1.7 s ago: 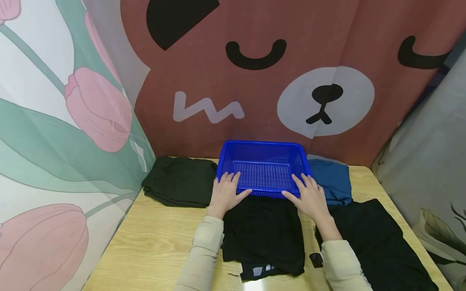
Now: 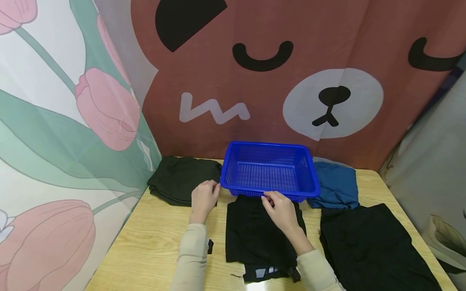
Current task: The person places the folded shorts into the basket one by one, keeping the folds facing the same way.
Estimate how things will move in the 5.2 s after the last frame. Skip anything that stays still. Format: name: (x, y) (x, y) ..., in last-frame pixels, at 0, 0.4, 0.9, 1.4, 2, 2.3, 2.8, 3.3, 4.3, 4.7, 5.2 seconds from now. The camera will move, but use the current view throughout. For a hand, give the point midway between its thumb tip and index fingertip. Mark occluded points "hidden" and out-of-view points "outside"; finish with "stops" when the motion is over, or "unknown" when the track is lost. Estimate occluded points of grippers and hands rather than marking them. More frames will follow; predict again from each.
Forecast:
folded dark green shorts: (186, 179) (186, 179) (186, 179) (186, 179) (186, 179) (186, 179) (186, 179) (186, 180) (188, 197) (190, 198) (190, 203)
left hand: (219, 186) (212, 188) (204, 191) (195, 189) (182, 187) (174, 188) (179, 190) (182, 195) (184, 207) (162, 197) (160, 203)
right hand: (265, 197) (251, 205) (235, 214) (223, 209) (217, 203) (215, 202) (213, 200) (215, 200) (217, 206) (225, 200) (221, 201)

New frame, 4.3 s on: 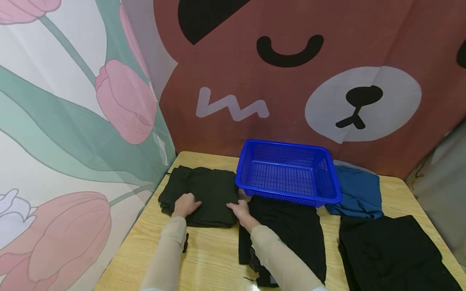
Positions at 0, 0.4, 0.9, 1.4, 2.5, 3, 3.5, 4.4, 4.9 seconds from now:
folded dark green shorts: (203, 195) (204, 195) (205, 201) (206, 205) (205, 208) (204, 209) (201, 206) (200, 198) (213, 189)
left hand: (198, 204) (176, 192) (174, 198) (176, 202) (182, 199) (181, 198) (177, 193) (175, 183) (185, 173)
right hand: (231, 205) (237, 198) (235, 200) (231, 203) (231, 197) (232, 196) (229, 194) (229, 185) (243, 176)

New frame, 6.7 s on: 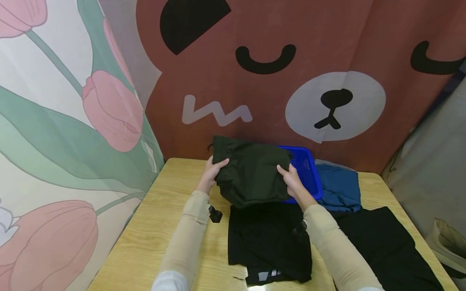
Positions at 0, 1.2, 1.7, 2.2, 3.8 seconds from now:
folded dark green shorts: (252, 171) (270, 158) (273, 161) (272, 167) (270, 176)
left hand: (227, 155) (243, 149) (245, 155) (245, 161) (246, 182)
right hand: (281, 161) (300, 153) (303, 158) (302, 162) (304, 174)

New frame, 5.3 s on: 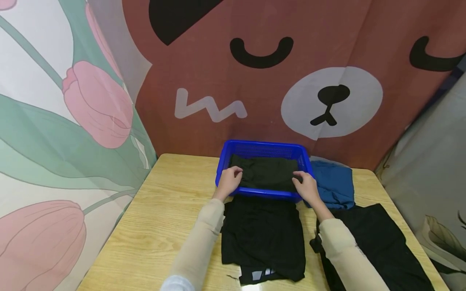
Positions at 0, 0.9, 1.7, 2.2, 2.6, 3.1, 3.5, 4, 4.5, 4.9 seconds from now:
left hand: (245, 172) (241, 182) (237, 196) (233, 202) (232, 205) (228, 209) (227, 210) (232, 215) (239, 216) (238, 216)
right hand: (296, 176) (303, 190) (300, 207) (300, 217) (302, 221) (304, 223) (302, 223) (291, 225) (286, 229) (285, 229)

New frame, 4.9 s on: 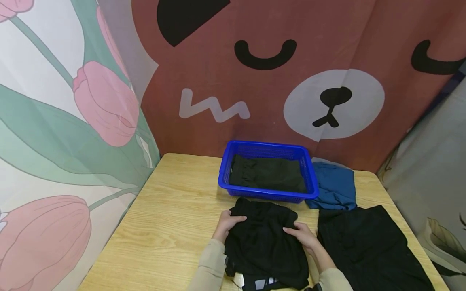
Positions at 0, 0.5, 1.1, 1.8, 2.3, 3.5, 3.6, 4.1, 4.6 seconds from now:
folded black shorts with gray print: (266, 242) (265, 242) (265, 242) (266, 241) (267, 234) (269, 209) (269, 207) (270, 197) (269, 185)
left hand: (240, 215) (241, 216) (246, 219) (250, 216) (250, 208) (248, 185) (248, 183) (248, 173) (246, 164)
right hand: (286, 229) (284, 223) (284, 222) (285, 221) (289, 215) (296, 193) (297, 191) (297, 182) (296, 171)

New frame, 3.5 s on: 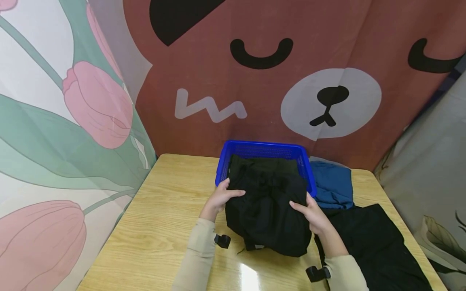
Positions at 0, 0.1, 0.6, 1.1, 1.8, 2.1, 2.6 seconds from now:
folded black shorts with gray print: (267, 211) (267, 209) (267, 199) (267, 186) (266, 175) (265, 171) hidden
left hand: (245, 186) (245, 184) (245, 174) (243, 164) (245, 156) (243, 151) unknown
right hand: (294, 193) (294, 191) (294, 182) (293, 171) (291, 159) (290, 153) unknown

